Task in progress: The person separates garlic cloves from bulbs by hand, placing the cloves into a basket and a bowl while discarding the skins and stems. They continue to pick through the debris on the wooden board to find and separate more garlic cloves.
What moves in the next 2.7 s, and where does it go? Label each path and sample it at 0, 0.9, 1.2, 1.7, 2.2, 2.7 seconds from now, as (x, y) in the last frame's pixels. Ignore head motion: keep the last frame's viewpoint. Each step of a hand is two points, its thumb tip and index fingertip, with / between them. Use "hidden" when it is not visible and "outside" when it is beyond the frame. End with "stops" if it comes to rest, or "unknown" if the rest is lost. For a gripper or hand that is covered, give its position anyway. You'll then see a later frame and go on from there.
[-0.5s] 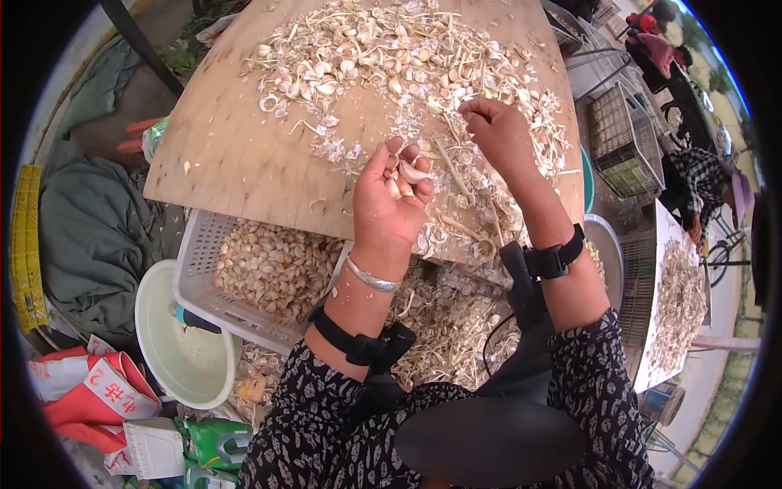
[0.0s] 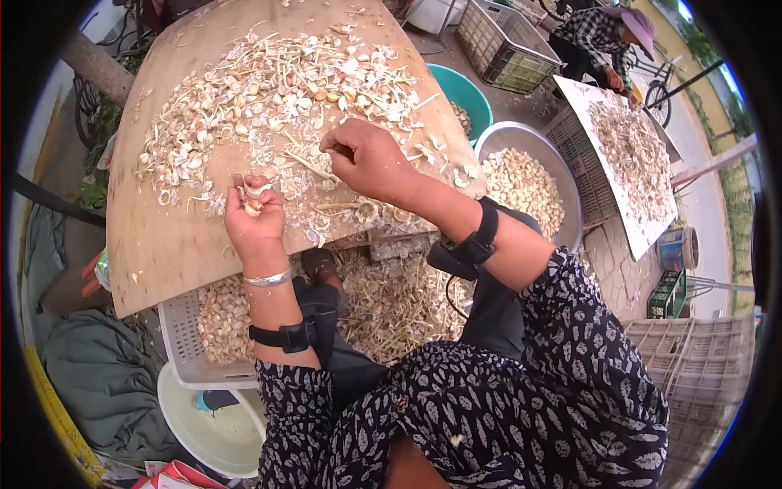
handful of garlic cloves: (254, 198) (237, 202) (246, 197) (270, 183) (295, 260) hidden
small garlic piece: hidden hidden hidden hidden (419, 288) (447, 278)
left hand: (232, 188)/(240, 175) (214, 197)/(218, 194) (217, 193)/(227, 186) (236, 178)/(253, 160) (267, 227)/(281, 218) (461, 289)/(449, 273)
right hand: (338, 152)/(331, 146) (375, 216)/(365, 180) (336, 171)/(335, 165) (362, 161)/(355, 162) (428, 282)/(418, 280) (458, 284)/(450, 276)

